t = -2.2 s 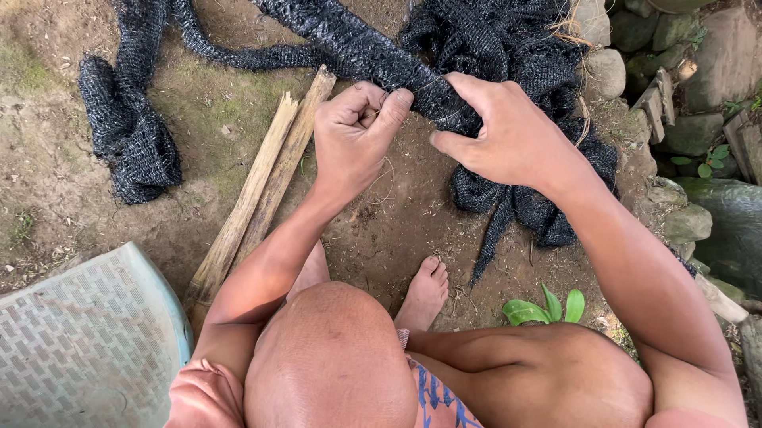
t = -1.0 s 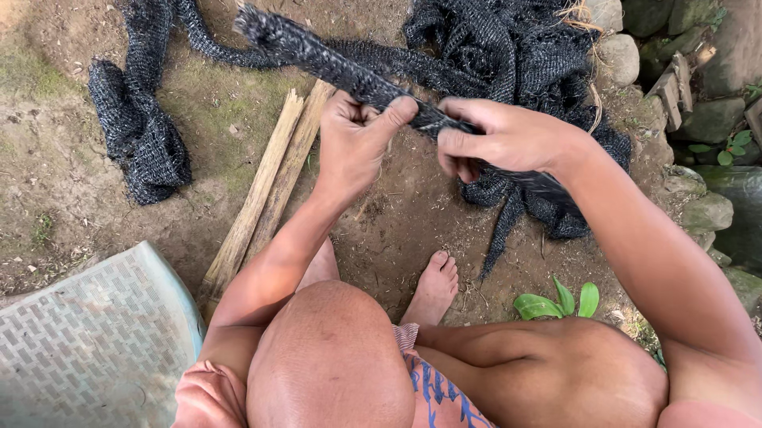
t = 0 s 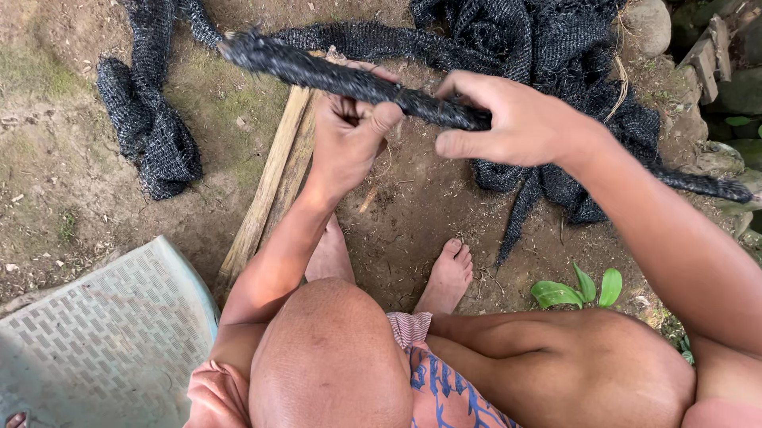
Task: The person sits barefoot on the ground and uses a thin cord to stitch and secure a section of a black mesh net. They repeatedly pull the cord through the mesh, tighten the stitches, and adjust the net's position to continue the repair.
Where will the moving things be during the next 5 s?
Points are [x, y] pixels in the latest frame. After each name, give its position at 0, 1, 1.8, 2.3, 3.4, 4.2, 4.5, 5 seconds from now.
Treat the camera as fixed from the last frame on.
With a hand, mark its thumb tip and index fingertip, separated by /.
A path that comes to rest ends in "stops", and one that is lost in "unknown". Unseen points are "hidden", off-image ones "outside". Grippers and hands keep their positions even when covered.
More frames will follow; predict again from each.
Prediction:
wooden slat wrapped in black mesh: [433, 109] [425, 103] [420, 119] [392, 103] [413, 118] [446, 100] [445, 107] [453, 101]
thin tan cord: [388, 152] [387, 150] [403, 154] [403, 153] [385, 143] [349, 133] stops
left hand: [400, 109]/[398, 86] [379, 106]/[367, 131] [367, 109]/[360, 128] [347, 104]/[336, 135] [368, 111]/[379, 129] [330, 106]/[324, 139] [332, 107]/[326, 140] [333, 120]/[327, 150]
right hand: [436, 133]/[444, 123] [446, 113]/[462, 131] [437, 135]/[445, 122] [414, 125]/[424, 83] [435, 121]/[441, 134] [470, 89]/[449, 149] [467, 98]/[452, 152] [477, 93]/[466, 109]

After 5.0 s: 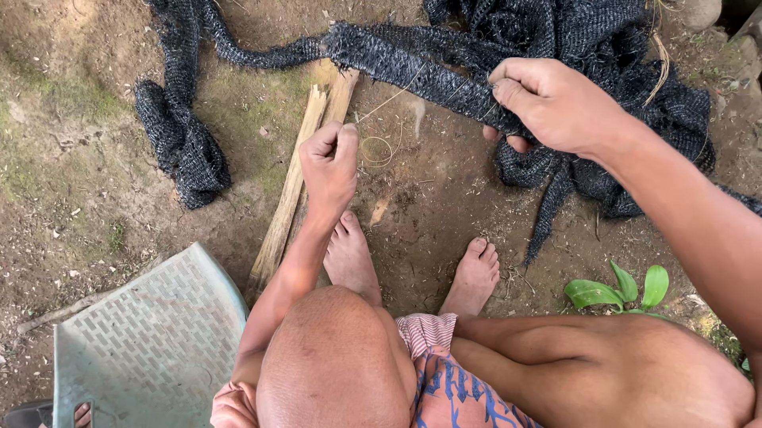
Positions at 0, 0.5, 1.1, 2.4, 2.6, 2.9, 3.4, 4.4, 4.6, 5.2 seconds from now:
wooden slat wrapped in black mesh: [469, 99] [468, 108] [451, 141] [447, 138] [441, 141] [432, 138] [435, 142] [437, 138] [443, 139] [431, 143]
thin tan cord: [368, 138] [380, 152] [394, 164] [399, 172] [400, 173] [391, 176] [384, 182] [402, 185] [406, 193] [371, 217]
left hand: [350, 125]/[345, 155] [350, 125]/[344, 156] [360, 130]/[360, 152] [369, 131]/[361, 158] [369, 127]/[358, 158] [369, 125]/[361, 157] [370, 129]/[361, 162] [370, 128]/[364, 160] [375, 130]/[366, 162] [369, 123]/[365, 155]
right hand: [494, 89]/[484, 105] [488, 100]/[481, 113] [467, 172]/[463, 152] [463, 171]/[463, 138] [447, 165]/[445, 136] [458, 153]/[445, 136] [453, 150]/[446, 154] [447, 173]/[443, 143] [451, 174]/[464, 143] [447, 156]/[446, 146]

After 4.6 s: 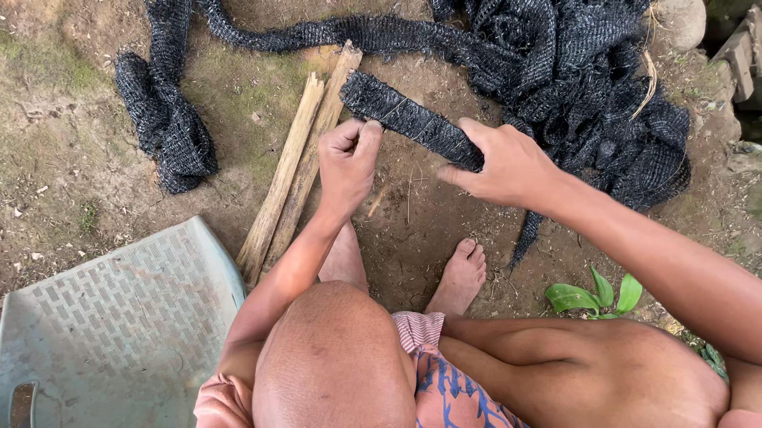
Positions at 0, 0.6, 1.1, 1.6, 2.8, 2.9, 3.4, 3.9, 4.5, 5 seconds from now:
wooden slat wrapped in black mesh: [443, 138] [432, 141] [437, 138] [440, 132] [433, 135] [433, 133] [445, 115] [378, 146] [368, 127] [368, 94]
thin tan cord: [402, 190] [366, 212] [361, 163] [356, 111] [369, 130] [373, 129] [337, 181] [284, 258] [265, 155] hidden
left hand: [375, 123]/[364, 155] [370, 116]/[363, 148] [363, 114]/[354, 148] [356, 109]/[348, 143] [367, 116]/[357, 148] [367, 116]/[357, 146] [360, 82]/[357, 128] [256, 117]/[264, 166] [259, 101]/[264, 147] [279, 38]/[285, 84]
right hand: [449, 174]/[463, 144] [447, 155]/[446, 145] [452, 148]/[450, 148] [458, 141]/[454, 141] [446, 157]/[447, 132] [450, 155]/[449, 135] [463, 129]/[463, 112] [374, 162]/[408, 161] [380, 167]/[381, 106] [370, 121]/[373, 75]

